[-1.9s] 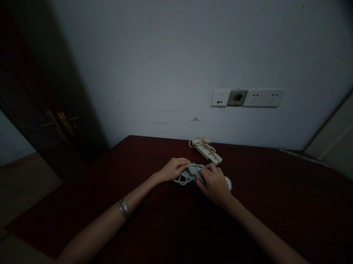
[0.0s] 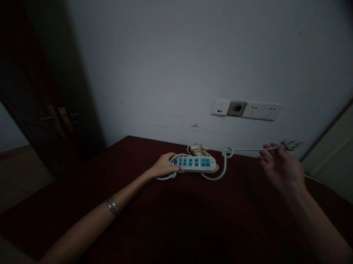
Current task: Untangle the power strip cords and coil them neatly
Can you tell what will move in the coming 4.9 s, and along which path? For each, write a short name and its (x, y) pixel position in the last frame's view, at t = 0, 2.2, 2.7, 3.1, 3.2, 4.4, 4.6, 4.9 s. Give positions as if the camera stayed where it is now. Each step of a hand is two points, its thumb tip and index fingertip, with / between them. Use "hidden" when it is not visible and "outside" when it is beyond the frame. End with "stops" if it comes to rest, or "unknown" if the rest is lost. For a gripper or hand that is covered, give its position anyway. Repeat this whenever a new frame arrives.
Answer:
white power strip with blue sockets and cord: (194, 164) (191, 180) (173, 138) (187, 148) (191, 153) (190, 179) stops
left hand: (178, 169)/(179, 158) (175, 172)/(178, 172) (162, 145)/(164, 145) (174, 149)/(173, 149) (178, 151)/(178, 153) (189, 163)/(187, 167) (189, 163)/(187, 169) (184, 167)/(187, 167)
right hand: (278, 147)/(272, 146) (268, 149)/(258, 146) unknown

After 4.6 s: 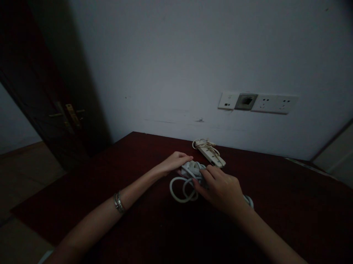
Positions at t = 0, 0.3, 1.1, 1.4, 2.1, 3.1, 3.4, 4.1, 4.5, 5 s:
white power strip with blue sockets and cord: (196, 175) (198, 175) (205, 177) (206, 179) (221, 183) (223, 192) (224, 189) (221, 188) (221, 190) (220, 186)
left hand: (194, 158)/(192, 164) (190, 161)/(193, 162) (196, 161)/(201, 164) (197, 162)/(198, 170) (212, 151)/(207, 155) (213, 155)/(216, 160) (215, 153)/(216, 158) (208, 150)/(207, 155) (210, 152)/(206, 156) (212, 153)/(207, 156)
right hand: (197, 179)/(202, 177) (202, 172)/(206, 171) (208, 168)/(213, 173) (209, 169)/(213, 174) (216, 160)/(221, 167) (221, 163)/(227, 176) (223, 162)/(227, 174) (219, 158)/(217, 162) (219, 160)/(218, 164) (221, 158)/(218, 161)

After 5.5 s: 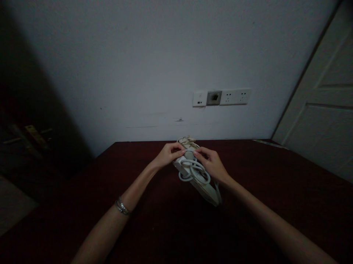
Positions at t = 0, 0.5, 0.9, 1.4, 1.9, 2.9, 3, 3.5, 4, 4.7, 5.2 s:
white power strip with blue sockets and cord: (199, 180) (198, 175) (198, 173) (197, 175) (197, 177) (195, 183) (195, 184) (193, 178) (196, 183) (183, 187) (182, 179)
left hand: (187, 152)/(186, 154) (188, 149)/(192, 152) (188, 148)/(192, 152) (187, 150)/(187, 154) (188, 149)/(189, 151) (184, 144)/(185, 155) (185, 144)/(185, 155) (184, 143)/(182, 155) (182, 138)/(181, 153) (183, 144)/(185, 160) (185, 149)/(182, 157)
right hand: (195, 153)/(193, 157) (196, 151)/(194, 153) (196, 153)/(193, 154) (194, 153)/(192, 156) (193, 152)/(193, 154) (194, 154)/(196, 148) (194, 154)/(196, 148) (190, 154)/(193, 143) (193, 155)/(192, 141) (198, 149)/(196, 136) (202, 147)/(201, 136)

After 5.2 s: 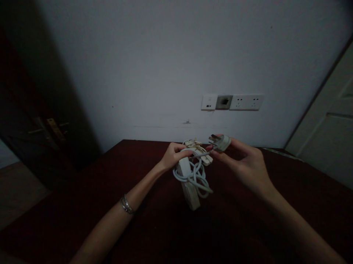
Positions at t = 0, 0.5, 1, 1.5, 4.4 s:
white power strip with blue sockets and cord: (189, 182) (180, 184) (176, 186) (185, 178) (170, 162)
left hand: (193, 152)/(189, 160) (189, 151)/(182, 157) (190, 148)/(187, 157) (189, 143)/(190, 150) (176, 135)/(176, 137)
right hand: (212, 152)/(211, 140) (227, 147)/(228, 134) (243, 144)/(239, 123) (249, 127)/(232, 121) (278, 128)/(283, 135)

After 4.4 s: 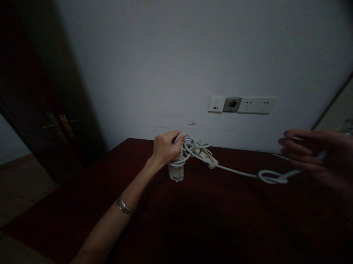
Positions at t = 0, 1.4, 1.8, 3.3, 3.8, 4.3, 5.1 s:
white power strip with blue sockets and cord: (177, 163) (168, 181) (179, 149) (154, 135) (162, 152) (182, 154) (167, 144)
left hand: (184, 136)/(184, 138) (164, 125)/(168, 135) (156, 124)/(161, 128) (134, 133)/(135, 134) (151, 124)/(152, 127) (158, 123)/(160, 128) (142, 119)/(144, 124)
right hand: (294, 134)/(300, 141) (238, 146)/(245, 148) (266, 140)/(273, 139) unknown

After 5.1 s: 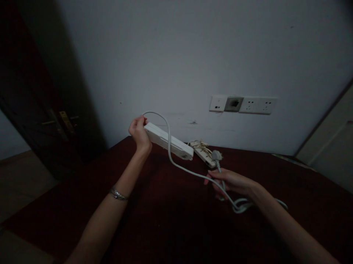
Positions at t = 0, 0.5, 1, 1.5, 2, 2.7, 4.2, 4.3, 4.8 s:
white power strip with blue sockets and cord: (168, 142) (174, 149) (182, 153) (183, 159) (183, 165) (182, 175) (182, 181) stops
left hand: (143, 116)/(145, 121) (164, 130)/(164, 132) (182, 147)/(181, 147) (187, 157)/(188, 157) (185, 182)/(185, 180) (184, 203)/(184, 196) (227, 160)/(227, 160) (222, 163)/(224, 164) (229, 176)/(235, 170)
right hand: (208, 171)/(205, 184) (268, 141)/(266, 147) (264, 142)/(261, 146) (261, 142)/(261, 145) (254, 144)/(255, 148) (229, 151)/(226, 157) (313, 127)/(318, 139) (302, 129)/(310, 140) (253, 133)/(249, 140)

